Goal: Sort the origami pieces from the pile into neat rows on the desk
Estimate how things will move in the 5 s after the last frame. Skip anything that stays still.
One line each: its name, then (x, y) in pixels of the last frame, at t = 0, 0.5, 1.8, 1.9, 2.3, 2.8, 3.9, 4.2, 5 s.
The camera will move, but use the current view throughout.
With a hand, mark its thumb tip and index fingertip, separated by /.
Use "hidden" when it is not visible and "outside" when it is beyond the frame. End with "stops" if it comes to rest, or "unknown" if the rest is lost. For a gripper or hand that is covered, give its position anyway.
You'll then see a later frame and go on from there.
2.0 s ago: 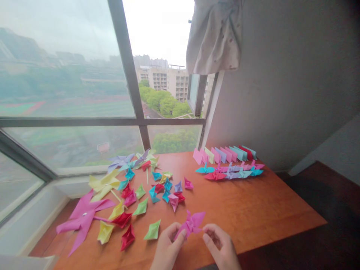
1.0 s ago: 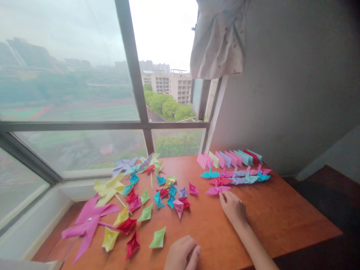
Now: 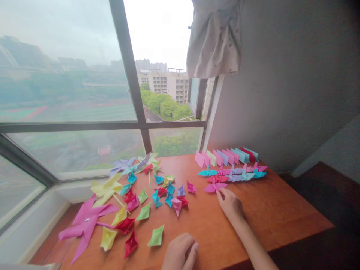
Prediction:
pale green paper crane: (154, 160) (154, 160) (156, 162) (157, 161) (167, 173) (203, 244) (196, 229) (202, 227) (232, 187)
left hand: (196, 244)/(195, 255) (195, 242)/(196, 251) (160, 165)/(159, 163) (160, 165)/(158, 163) (162, 168)/(163, 170) (202, 233)/(202, 233) (191, 236)/(189, 248) (196, 234)/(193, 248) (195, 242)/(194, 255)
right hand: (219, 193)/(219, 194) (218, 201)/(217, 205) (215, 206)/(213, 212) (215, 206)/(214, 212) (214, 207)/(213, 212) (204, 229)/(203, 231) (213, 230)/(211, 230) (206, 234)/(204, 239) (237, 193)/(238, 197)

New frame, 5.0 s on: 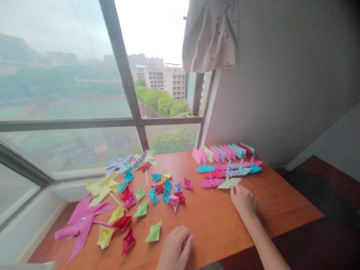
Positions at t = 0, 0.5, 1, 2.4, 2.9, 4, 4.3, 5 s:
lavender paper crane: (141, 158) (141, 158) (141, 158) (143, 156) (176, 179) (200, 233) (195, 224) (218, 206)
left hand: (192, 237)/(191, 248) (192, 236)/(190, 249) (192, 236)/(190, 249) (143, 157)/(140, 154) (173, 188)/(174, 174) (197, 240)/(195, 251) (192, 231)/(191, 238) (200, 234)/(201, 238)
right hand: (234, 188)/(235, 192) (231, 185)/(232, 189) (230, 186)/(230, 189) (218, 200)/(217, 205) (216, 203)/(214, 203) (213, 225)/(209, 234) (218, 218)/(216, 227) (223, 215)/(222, 218)

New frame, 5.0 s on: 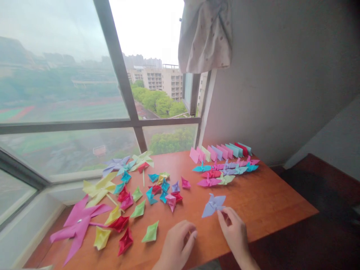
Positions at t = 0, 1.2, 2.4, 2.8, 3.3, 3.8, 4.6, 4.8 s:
lavender paper crane: (214, 205) (240, 179) stops
light blue paper crane: (125, 168) (125, 168) (125, 168) (125, 168) (125, 168) (130, 159) (196, 215) (198, 230)
left hand: (196, 233)/(198, 237) (193, 233)/(196, 238) (193, 234)/(196, 237) (190, 230)/(193, 232) (135, 169)/(132, 165) (133, 155)/(133, 158) (190, 222)/(196, 225) (195, 237)/(202, 240)
right hand: (219, 213)/(219, 217) (241, 184)/(241, 185) (240, 184)/(240, 184) (222, 192)/(221, 195) (205, 204)/(204, 210) (205, 202)/(205, 208) (207, 215)/(201, 211) (200, 226)/(199, 225)

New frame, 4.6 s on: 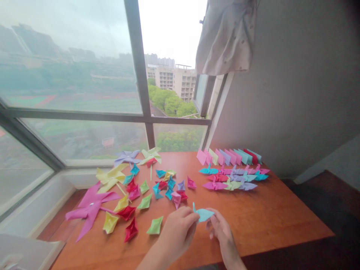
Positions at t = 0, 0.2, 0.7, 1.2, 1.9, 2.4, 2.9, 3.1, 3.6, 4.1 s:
light blue paper crane: (202, 214) (203, 229) (197, 236) (196, 234) (197, 229) (197, 224) (202, 217) (212, 216) (268, 194) (262, 185)
left hand: (195, 221)/(201, 225) (199, 236)/(206, 241) (192, 237)/(192, 237) (191, 241)/(189, 250) (190, 235)/(187, 244) (187, 229)/(183, 239) (197, 226)/(193, 236) (199, 228)/(196, 238) (195, 230)/(196, 237) (194, 229)/(195, 235)
right hand: (212, 217)/(206, 212) (204, 226)/(202, 226) (203, 227)/(203, 229) (205, 227)/(204, 226) (215, 219)/(213, 220) (217, 217)/(214, 217) (203, 226)/(200, 229) (215, 224)/(213, 227) (273, 204)/(271, 202) (264, 191)/(263, 193)

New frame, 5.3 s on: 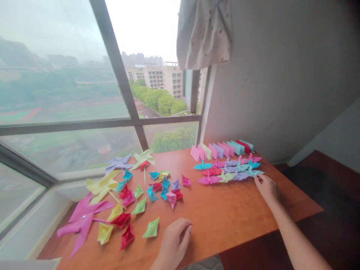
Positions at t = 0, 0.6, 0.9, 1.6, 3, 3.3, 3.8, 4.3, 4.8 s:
light green paper boat: (151, 229) (151, 229) (151, 229) (151, 229) (152, 230) (154, 228) (176, 236) (199, 212) (216, 194)
left hand: (190, 227)/(192, 232) (191, 228)/(193, 231) (191, 227)/(193, 232) (191, 228)/(194, 232) (148, 243)/(152, 231) (142, 248)/(153, 233) (164, 247)/(174, 250) (165, 237)/(174, 231) (167, 235)/(174, 230)
right hand: (255, 177)/(255, 177) (256, 177)/(256, 179) (256, 177)/(256, 179) (256, 178)/(256, 178) (204, 216)/(201, 220) (205, 214)/(201, 217) (192, 234)/(186, 221) (206, 222)/(203, 220) (220, 202)/(220, 199)

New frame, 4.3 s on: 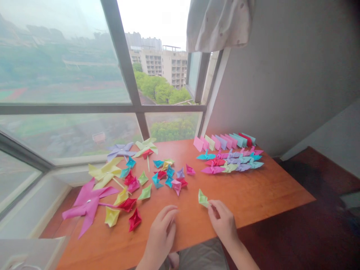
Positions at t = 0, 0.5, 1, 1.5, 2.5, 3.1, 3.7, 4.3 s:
light green paper boat: (203, 199) (219, 183) stops
dark red paper boat: (134, 221) (134, 221) (134, 221) (134, 221) (181, 228) (230, 184) stops
left hand: (172, 220)/(180, 215) (174, 219)/(180, 214) (174, 218)/(179, 212) (155, 224)/(160, 214) (174, 230)/(181, 229) (169, 224)/(173, 220) stops
right hand: (210, 207)/(207, 206) (224, 190)/(223, 187) (223, 190)/(222, 187) (225, 197)/(222, 191) (189, 233)/(184, 230) (236, 191)/(235, 188) (233, 188)/(231, 186) (234, 189)/(231, 184)

